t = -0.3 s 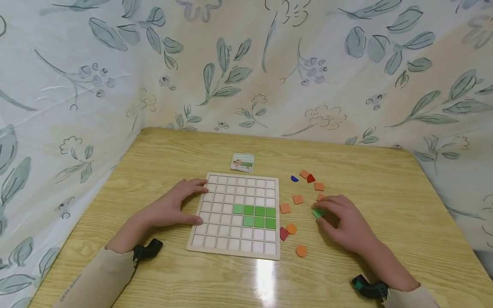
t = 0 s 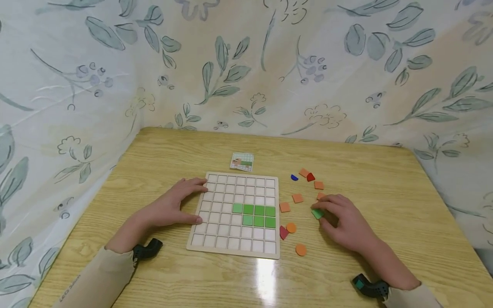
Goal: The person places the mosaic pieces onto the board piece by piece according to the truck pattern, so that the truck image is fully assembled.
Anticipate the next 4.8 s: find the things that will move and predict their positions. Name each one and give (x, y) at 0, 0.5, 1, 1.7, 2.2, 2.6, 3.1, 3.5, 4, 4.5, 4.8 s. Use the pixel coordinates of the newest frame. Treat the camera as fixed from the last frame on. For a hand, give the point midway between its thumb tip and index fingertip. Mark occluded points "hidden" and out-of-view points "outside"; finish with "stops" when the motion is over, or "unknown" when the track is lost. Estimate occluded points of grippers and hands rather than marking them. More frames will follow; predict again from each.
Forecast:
light green square tile: (317, 214) (316, 215) (315, 213) (289, 199) (256, 203) (240, 215) (236, 220) stops
right hand: (320, 215) (318, 217) (317, 215) (290, 201) (257, 205) (239, 218) (235, 222) (235, 222) (240, 220) (261, 208) (278, 202)

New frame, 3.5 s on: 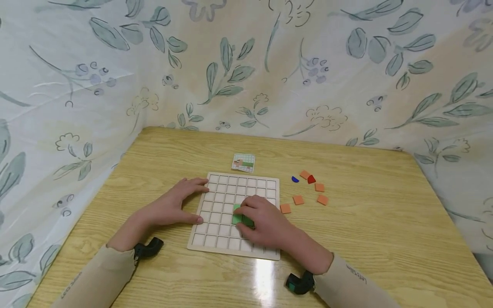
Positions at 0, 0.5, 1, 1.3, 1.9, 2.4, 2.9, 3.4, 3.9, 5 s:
orange square tile: (298, 200) (298, 200) (298, 200) (298, 201) (297, 201) (298, 202) (294, 201) (279, 202) (243, 212) (225, 219)
right hand: (236, 222) (241, 220) (262, 208) (279, 202) (298, 204) (298, 203) (295, 204) (279, 204) (241, 214) (223, 221)

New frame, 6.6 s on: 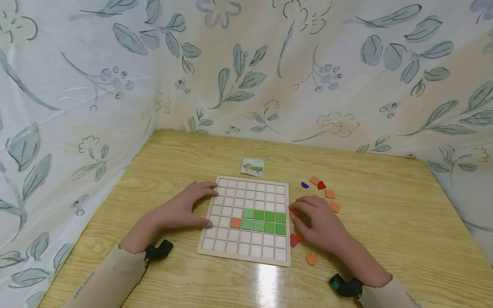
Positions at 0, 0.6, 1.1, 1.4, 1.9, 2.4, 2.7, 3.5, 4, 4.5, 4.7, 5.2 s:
orange square tile: (293, 215) (293, 214) (294, 211) (289, 208) (260, 210) (238, 212) stops
right hand: (293, 215) (293, 215) (294, 213) (287, 211) (259, 212) (235, 214) (235, 213) (237, 213) (251, 207) (278, 201) (295, 201) (333, 204)

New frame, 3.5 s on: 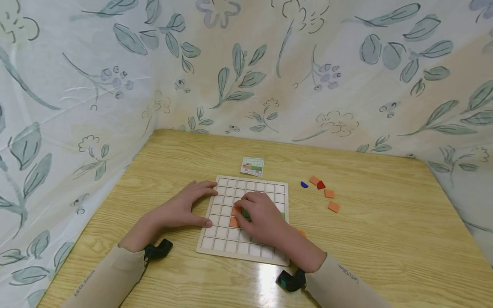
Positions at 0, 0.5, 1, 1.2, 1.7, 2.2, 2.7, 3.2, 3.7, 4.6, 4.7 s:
orange square tile: (334, 206) (334, 206) (334, 206) (334, 206) (334, 206) (332, 206) (325, 207) (292, 207) (262, 202) (238, 200) (238, 201)
right hand: (237, 212) (250, 207) (277, 200) (295, 200) (332, 204) (334, 209) (326, 209) (293, 209) (261, 204) (239, 201) (239, 202)

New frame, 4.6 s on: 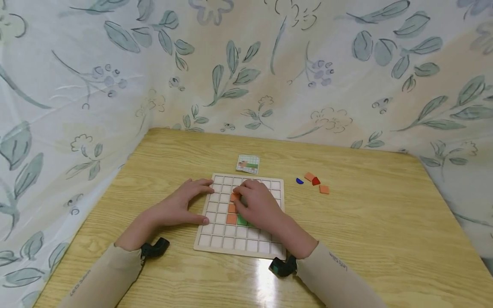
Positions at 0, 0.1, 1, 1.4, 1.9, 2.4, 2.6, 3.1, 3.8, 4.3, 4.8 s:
red quarter-circle tile: (289, 236) (289, 236) (289, 236) (289, 236) (289, 236) (289, 236) (289, 236) (288, 237) (290, 224) (266, 209) (235, 201)
right hand: (235, 198) (235, 199) (243, 197) (265, 192) (293, 187) (291, 219) (289, 236) (288, 239) (290, 228) (267, 213) (235, 205)

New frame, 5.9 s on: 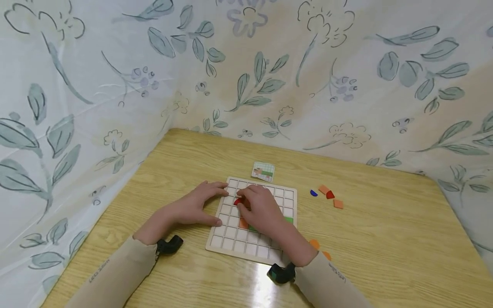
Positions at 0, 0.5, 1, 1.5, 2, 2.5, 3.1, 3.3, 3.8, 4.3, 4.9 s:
red quarter-circle tile: (330, 195) (330, 195) (330, 195) (330, 195) (330, 195) (330, 195) (329, 195) (329, 195) (327, 196) (325, 193) (290, 196)
right hand: (239, 201) (239, 201) (240, 202) (245, 205) (264, 208) (303, 198) (331, 196) (330, 196) (330, 198) (328, 195) (291, 198)

